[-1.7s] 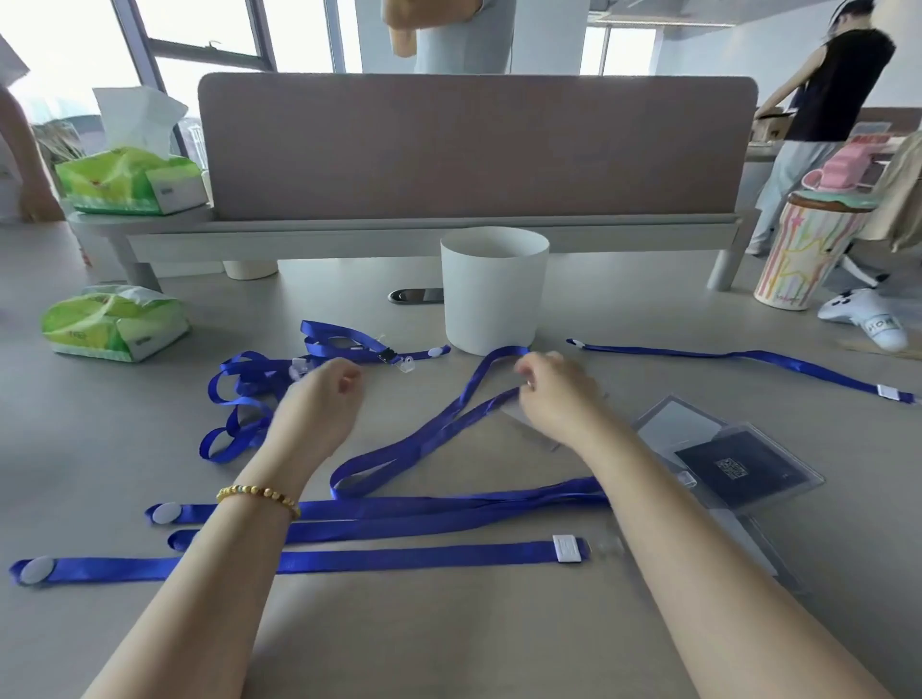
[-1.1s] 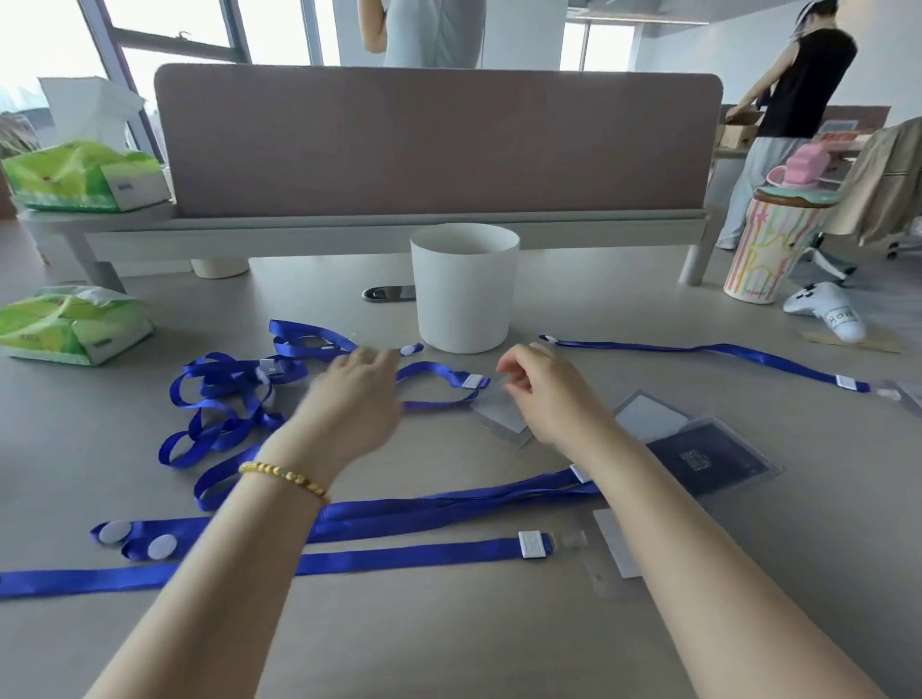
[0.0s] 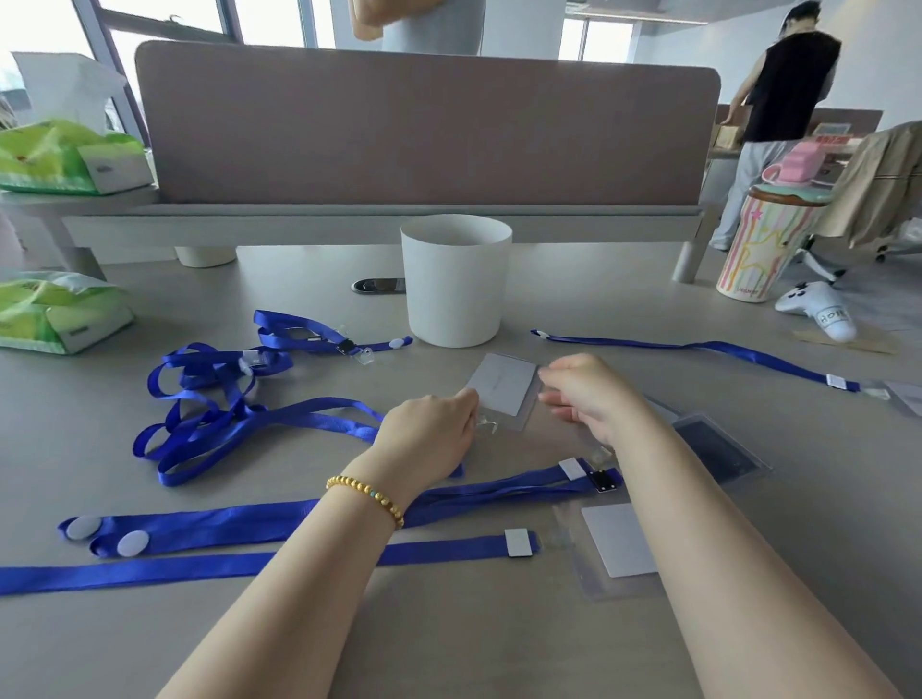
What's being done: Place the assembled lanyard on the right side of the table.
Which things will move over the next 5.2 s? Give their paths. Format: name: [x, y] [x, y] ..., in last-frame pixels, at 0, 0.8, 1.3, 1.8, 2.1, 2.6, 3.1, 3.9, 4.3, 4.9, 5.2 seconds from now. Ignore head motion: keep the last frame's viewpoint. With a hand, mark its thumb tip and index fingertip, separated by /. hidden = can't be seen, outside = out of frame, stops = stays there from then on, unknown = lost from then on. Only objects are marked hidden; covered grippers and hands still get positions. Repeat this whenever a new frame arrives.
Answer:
clear card holder with white card: [503, 386] [506, 411] [516, 387] [511, 383] [517, 380] [517, 408] [511, 417] [502, 403] [500, 404] [517, 364] [528, 345]
left hand: [475, 402]/[463, 410] [442, 393]/[451, 406] [431, 389]/[445, 398] [441, 394]/[460, 408] [446, 369]/[461, 400] [460, 393]/[460, 405] [472, 393]/[470, 399] [465, 390]/[474, 389] [461, 392]/[476, 396] [440, 367]/[454, 367] [459, 352]/[466, 360]
right hand: [542, 371]/[546, 370] [529, 383]/[520, 379] [535, 340]/[539, 340] [538, 336]/[538, 338] [544, 337]/[545, 340] [515, 367]/[525, 326] [471, 393]/[494, 377] [478, 375]/[478, 382] [480, 377]/[474, 390] [530, 356]/[550, 357] [558, 341]/[567, 349]

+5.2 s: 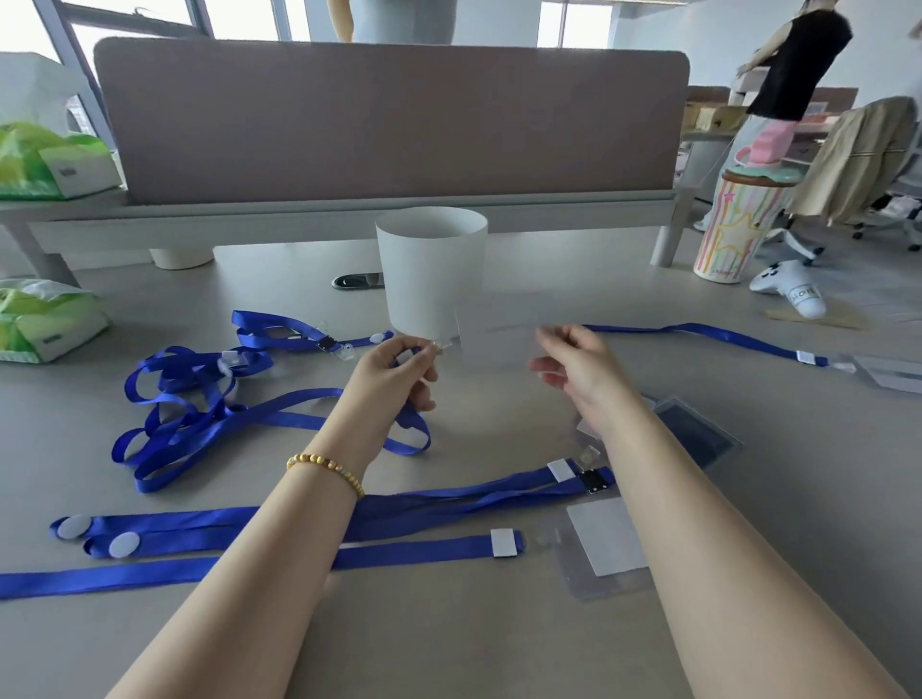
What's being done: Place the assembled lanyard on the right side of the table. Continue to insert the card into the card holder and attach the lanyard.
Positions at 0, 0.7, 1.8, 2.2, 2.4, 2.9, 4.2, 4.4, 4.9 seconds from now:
blue lanyard: [281, 411] [641, 344] [656, 346] [661, 345] [674, 354] stops
clear card holder with white card: [504, 334] [812, 401] outside outside [903, 400] stops
blue lanyard: hidden hidden hidden hidden hidden [317, 524] [216, 485] [215, 485] [208, 482]
clear card holder with white card: [591, 427] [591, 427] [591, 427] [591, 427] [591, 427] [623, 386] [465, 356] [462, 355] [438, 362]
left hand: [436, 344]/[444, 352] [597, 351]/[620, 325] [614, 336]/[598, 323] [615, 336]/[599, 326] [611, 343]/[597, 339] [534, 444]/[519, 403] [421, 371]/[432, 359] [435, 373]/[450, 376] [433, 386]/[444, 401]
right hand: [535, 329]/[543, 337] outside/[913, 390] [878, 399]/[878, 399] [875, 399]/[872, 382] [778, 380]/[762, 358] [580, 399]/[560, 393] [494, 369]/[479, 337] [499, 370]/[478, 338] [472, 380]/[454, 358]

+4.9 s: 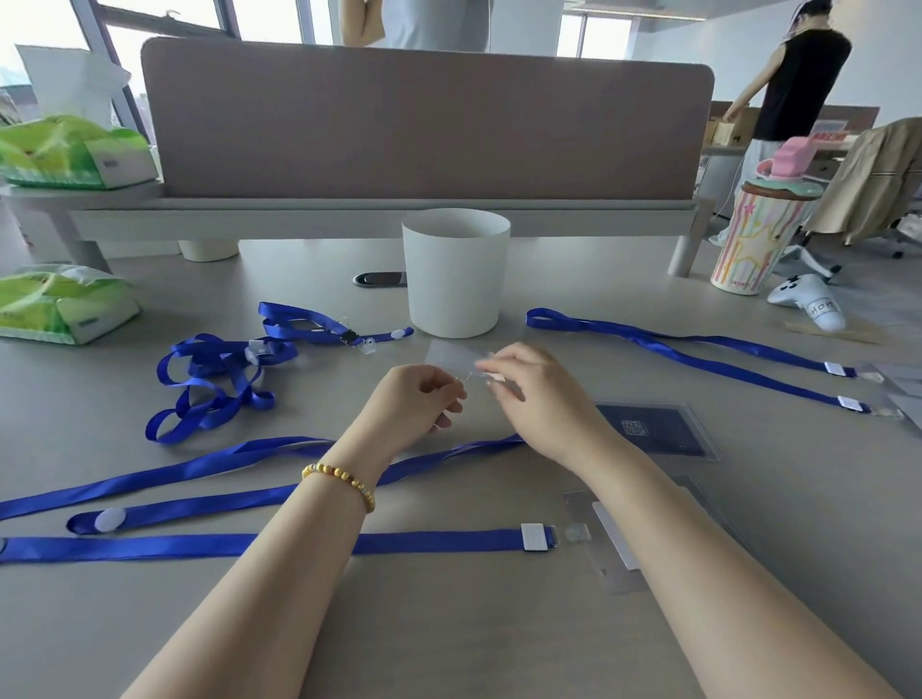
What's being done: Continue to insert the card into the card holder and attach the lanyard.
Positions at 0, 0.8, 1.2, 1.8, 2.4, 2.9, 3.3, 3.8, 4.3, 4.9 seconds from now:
blue lanyard: [252, 453] [251, 465] [250, 462] [251, 450] [256, 448] [249, 447] [250, 448] [300, 445] [425, 354] [448, 241]
clear card holder with white card: [458, 359] [448, 360] [446, 358] [436, 349] [447, 334] [503, 323] [503, 381] stops
left hand: [454, 380]/[465, 395] [467, 382]/[474, 385] [464, 379]/[480, 381] [473, 368]/[497, 375] [456, 349]/[476, 351] [440, 353]/[457, 359] [450, 388]/[454, 371] [425, 373]/[420, 378] [400, 334]/[429, 318] [407, 225]/[423, 207]
right hand: [493, 376]/[476, 354] [491, 394]/[488, 392] [477, 379]/[476, 379] [492, 367]/[483, 390] [476, 385]/[442, 351] [538, 345]/[525, 331] [498, 369]/[482, 331] [533, 338]/[531, 360] [518, 342]/[505, 361] [503, 293]/[488, 295]

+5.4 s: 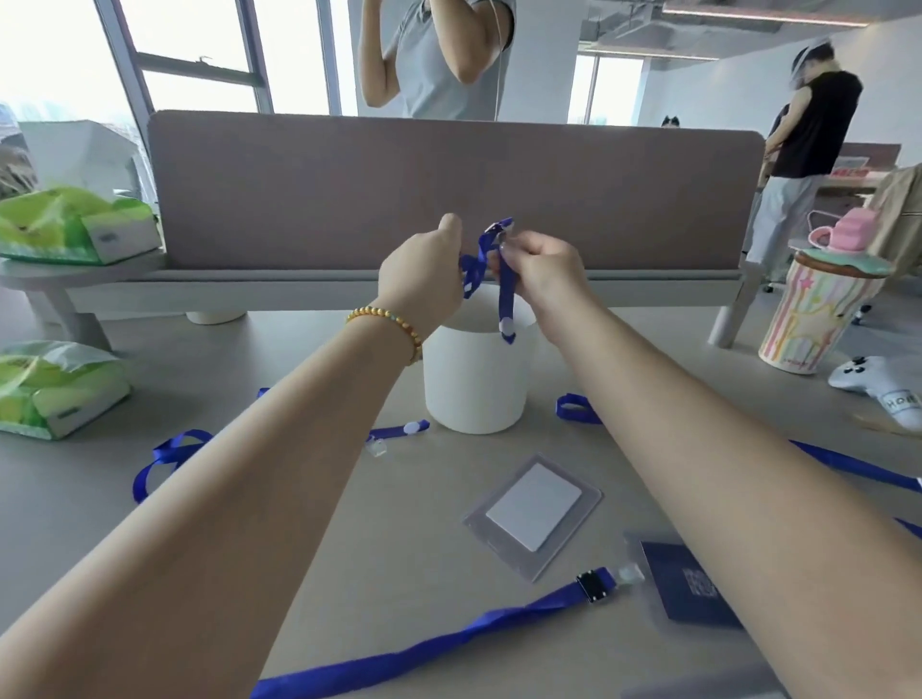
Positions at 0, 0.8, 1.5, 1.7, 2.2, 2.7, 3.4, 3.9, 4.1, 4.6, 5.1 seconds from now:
blue lanyard: [170, 458] [170, 458] [170, 458] [183, 492] [323, 491] [359, 522] [360, 560] [358, 550] [360, 563] [358, 532] [352, 522]
left hand: [442, 261]/[446, 246] [452, 288]/[445, 300] [338, 498]/[355, 477] [291, 519]/[289, 477] [323, 555]/[350, 556] [321, 529]/[325, 517] [397, 541]/[397, 548] [375, 505]/[388, 483] [393, 520]/[399, 527] [482, 525]/[477, 528] [487, 518]/[473, 534]
right hand: [507, 248]/[491, 238] [540, 290]/[489, 295] [465, 512]/[421, 506] [475, 525]/[431, 521] [477, 531]/[436, 525] [472, 524]/[435, 517] [394, 545]/[368, 504] [412, 514]/[390, 516] [416, 514]/[397, 534] [562, 497]/[575, 494] [580, 481]/[577, 470]

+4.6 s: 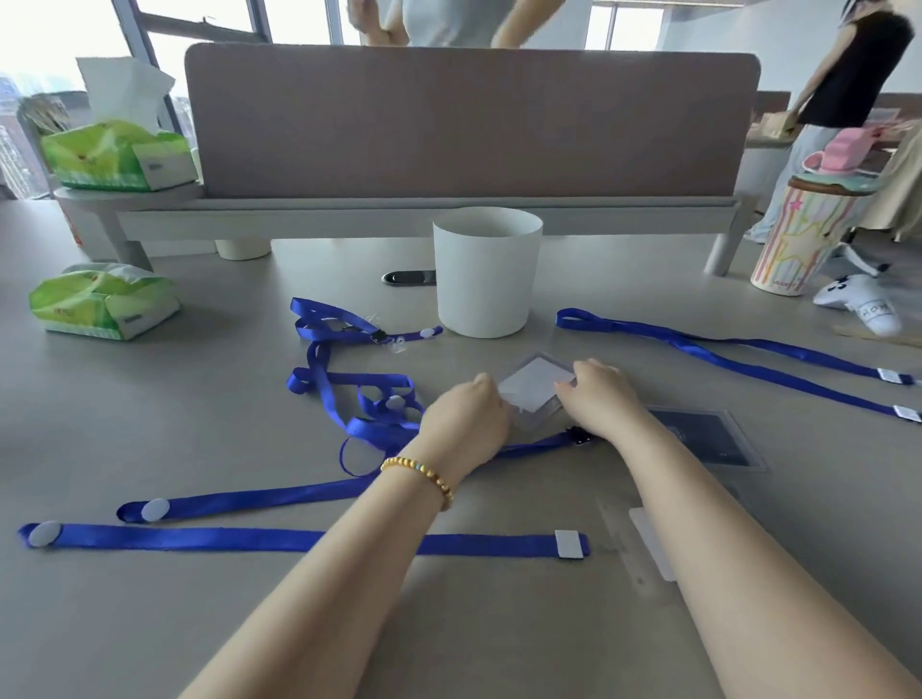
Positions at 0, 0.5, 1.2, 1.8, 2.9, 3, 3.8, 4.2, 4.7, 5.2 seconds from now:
clear card holder with white card: [534, 386] [534, 393] [541, 356] [539, 355] [539, 359] [540, 359] [527, 365] [526, 377] stops
blue lanyard: [383, 421] [380, 412] [362, 406] [360, 404] [358, 404] [359, 405] [354, 406] [355, 404] stops
left hand: [490, 392]/[485, 401] [494, 386]/[482, 405] [463, 371]/[476, 378] [475, 369]/[483, 378] [480, 369]/[478, 387] [479, 367]/[479, 384] [482, 364]/[487, 366] [491, 377]/[496, 381] stops
right hand: [559, 378]/[571, 381] [574, 363]/[573, 361] [572, 329]/[565, 309] [570, 330]/[563, 308] [573, 337]/[564, 317] [574, 339]/[566, 323] [520, 367]/[531, 360] [491, 376]/[493, 366] [499, 371]/[495, 370] [502, 368]/[497, 372]

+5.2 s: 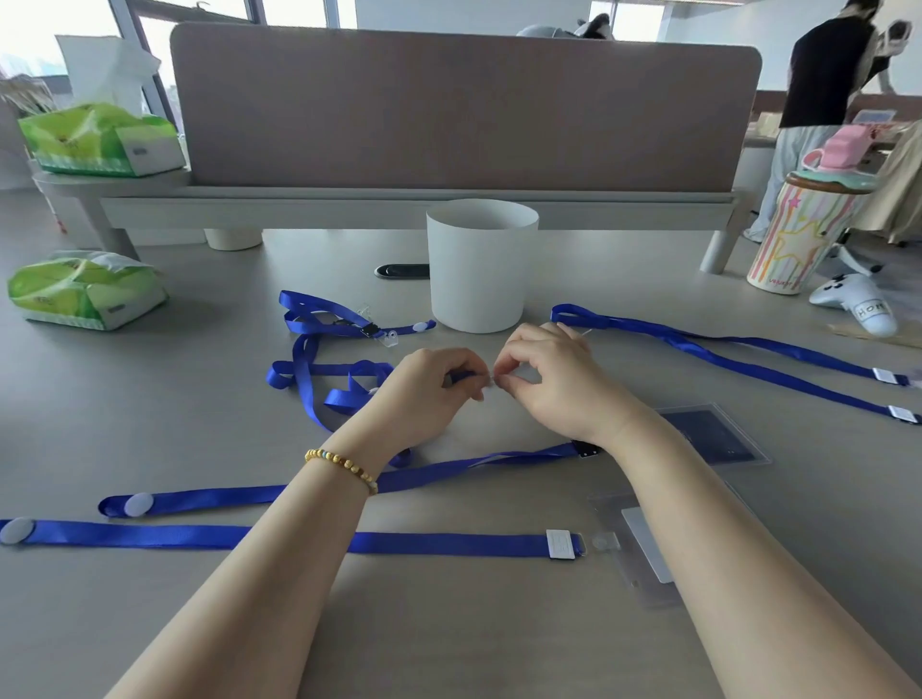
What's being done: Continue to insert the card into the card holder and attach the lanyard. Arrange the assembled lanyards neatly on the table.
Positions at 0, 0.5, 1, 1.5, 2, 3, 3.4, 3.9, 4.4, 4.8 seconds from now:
clear card holder with white card: [523, 373] [531, 357] [519, 354] [661, 372] [904, 445] outside outside outside outside outside
blue lanyard: [349, 398] [358, 412] [352, 406] [418, 366] [664, 380] [722, 392] [696, 390] [698, 389] [717, 382] [708, 378]
left hand: [477, 373]/[490, 379] [454, 350]/[468, 356] [447, 345]/[450, 358] [533, 349]/[521, 341] [651, 375]/[650, 366] [698, 379]/[699, 372] [599, 344]/[596, 344] [612, 342]/[601, 308] [727, 381]/[679, 351] [705, 377]/[675, 346]
right hand: [494, 364]/[489, 367] [544, 330]/[555, 328] [558, 333]/[563, 328] [726, 351]/[700, 339] outside outside outside outside outside outside/[914, 416]

